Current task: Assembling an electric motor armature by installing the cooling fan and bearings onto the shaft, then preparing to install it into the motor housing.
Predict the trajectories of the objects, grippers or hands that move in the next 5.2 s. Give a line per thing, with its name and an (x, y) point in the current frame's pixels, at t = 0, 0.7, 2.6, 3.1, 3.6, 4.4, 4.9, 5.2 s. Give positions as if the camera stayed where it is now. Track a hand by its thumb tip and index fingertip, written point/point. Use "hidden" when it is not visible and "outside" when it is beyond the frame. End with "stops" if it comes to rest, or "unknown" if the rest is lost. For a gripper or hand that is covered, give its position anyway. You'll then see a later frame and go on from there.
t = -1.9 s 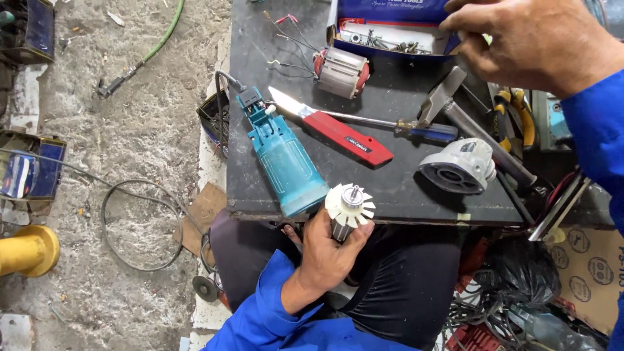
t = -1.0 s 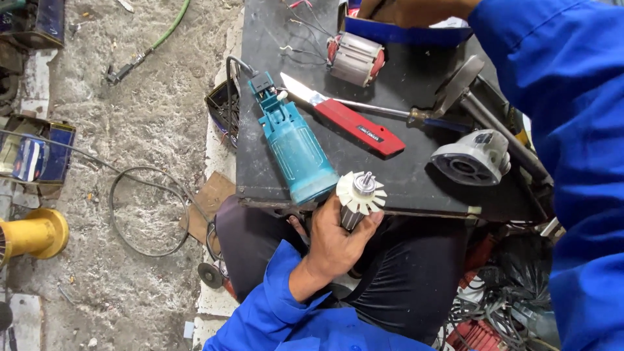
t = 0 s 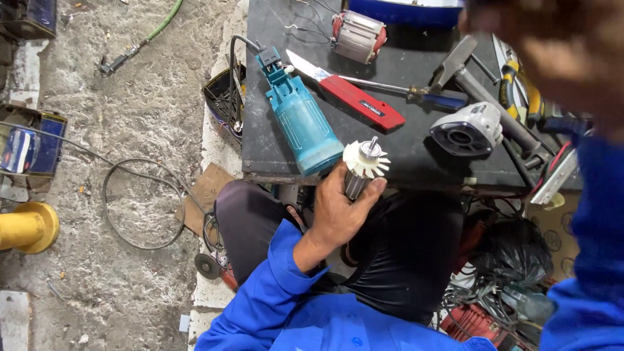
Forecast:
motor armature with white fan: (363, 166) (385, 199) (373, 205) (357, 203) (347, 197) (351, 227) (372, 219) (373, 212)
blue cardboard parts box: (405, 12) (405, 12) (405, 12) (428, 14) (457, 16) (402, 164) (400, 161) (402, 166)
small steel pinion gear: hidden (435, 184) (403, 194) (381, 188) (361, 181) (355, 217) (384, 209) (383, 203)
left hand: (381, 182)/(369, 170) (398, 223)/(385, 195) (385, 228)/(370, 199) (373, 224)/(356, 200) (366, 221)/(346, 194) (382, 242)/(370, 197) (400, 237)/(388, 193) (397, 227)/(382, 197)
right hand: (478, 33)/(474, 12) (434, 195)/(436, 174) (479, 62)/(483, 35) unknown

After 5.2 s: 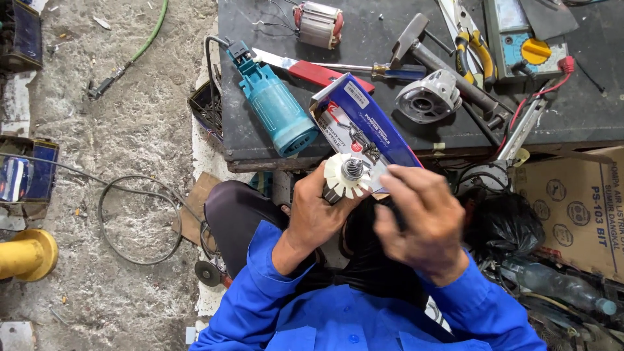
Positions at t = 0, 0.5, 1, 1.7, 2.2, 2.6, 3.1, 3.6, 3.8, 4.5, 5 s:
motor armature with white fan: (345, 178) (356, 180) (377, 179) (401, 170) (385, 171) (355, 158) (351, 154) (348, 165) (346, 169) (335, 180) (333, 183)
blue cardboard parts box: (366, 132) (366, 132) (384, 133) (400, 121) (406, 124) (418, 121) (424, 116) (428, 116) (429, 117) (429, 119) (438, 119)
small steel pinion gear: (354, 169) (371, 174) (396, 173) (419, 162) (398, 166) (362, 149) (354, 145) (350, 159) (348, 165) (335, 178) (332, 182)
grey metal gear housing: (429, 98) (429, 98) (423, 84) (440, 64) stops
left hand: (368, 188)/(352, 164) (369, 191)/(358, 165) (387, 186)/(378, 166) (411, 178)/(402, 154) (403, 178)/(393, 147) (380, 166)/(362, 133) (376, 164)/(361, 133) (376, 167)/(360, 151) (374, 168)/(355, 154) (365, 177)/(331, 165) (359, 178)/(343, 172)
right hand: (384, 199)/(382, 180) (422, 121)/(417, 71) (415, 97)/(405, 78) (461, 106)/(462, 76) (458, 121)/(451, 105) (469, 104)/(461, 91) (456, 122)/(447, 107) (468, 127)/(449, 116) (468, 132)/(450, 121) (476, 137)/(447, 125) (476, 133)/(454, 120)

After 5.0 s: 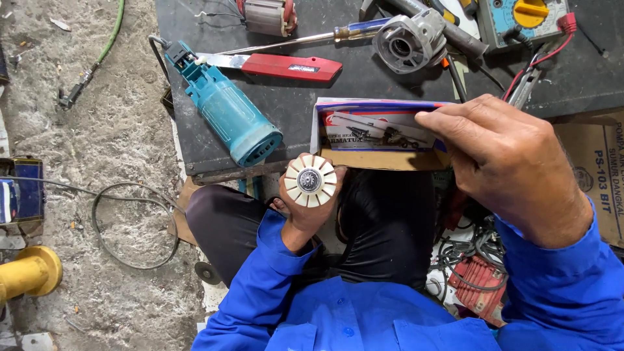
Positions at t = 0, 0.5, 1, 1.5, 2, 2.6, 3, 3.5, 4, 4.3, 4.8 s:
motor armature with white fan: (310, 181) (306, 187) (310, 177) (311, 166) (309, 161) (312, 148) (312, 147) (312, 147) (315, 147) (324, 166) (338, 205)
blue cardboard parts box: (384, 134) (386, 118) stops
small steel pinion gear: (309, 180) (304, 187) (309, 175) (310, 160) (308, 152) (312, 132) (313, 132) (312, 131) (317, 131) (329, 152) (353, 202)
small metal nut: hidden hidden hidden hidden hidden hidden hidden (352, 141) (351, 125) (327, 156) hidden
left hand: (338, 173)/(320, 169) (336, 169)/(329, 168) (338, 165)/(304, 160) (338, 160)/(321, 160) (344, 155)/(334, 155) (342, 147)/(324, 135) (341, 146)/(323, 132) (340, 149)/(322, 129) (343, 153)/(325, 130) (348, 170)/(327, 136) (351, 210)/(349, 181)
right hand: (449, 126)/(421, 115) (439, 145)/(408, 133) (344, 151)/(343, 148) (327, 141)/(327, 141) (330, 142)/(327, 142) (342, 137)/(335, 139) (342, 136)/(331, 142) (357, 150)/(339, 143) (351, 129)/(344, 118) (333, 154)/(337, 146) (363, 217)/(349, 206)

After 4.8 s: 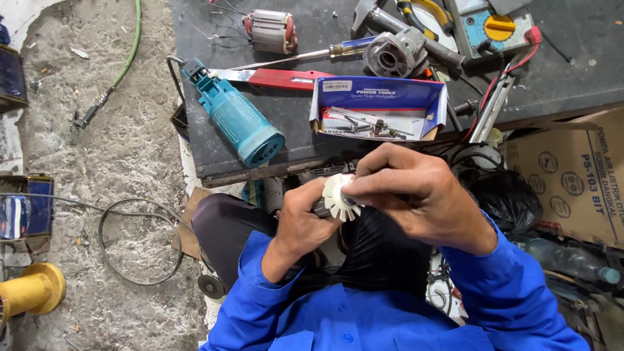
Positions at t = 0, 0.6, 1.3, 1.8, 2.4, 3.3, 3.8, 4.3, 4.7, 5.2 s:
blue cardboard parts box: (377, 108) (377, 108) (377, 108) (377, 108) (377, 108) (377, 108) (377, 108) (377, 108) (377, 108) (458, 52)
small steel pinion gear: (351, 195) (358, 193) (361, 190) (362, 193) (362, 190) (360, 187) (361, 187) (358, 187) (353, 187) (340, 185)
small metal nut: hidden hidden hidden hidden (372, 186) (367, 183) (364, 184) (359, 186) (360, 184) (345, 183)
right hand: (359, 199)/(346, 188) (375, 199)/(361, 191) (376, 196)/(368, 177) (382, 196)/(367, 182) (374, 193)/(370, 179) (363, 194)/(373, 177) (362, 191)/(367, 178) (360, 190)/(361, 177) (368, 172)/(371, 145) (471, 105)/(472, 98)

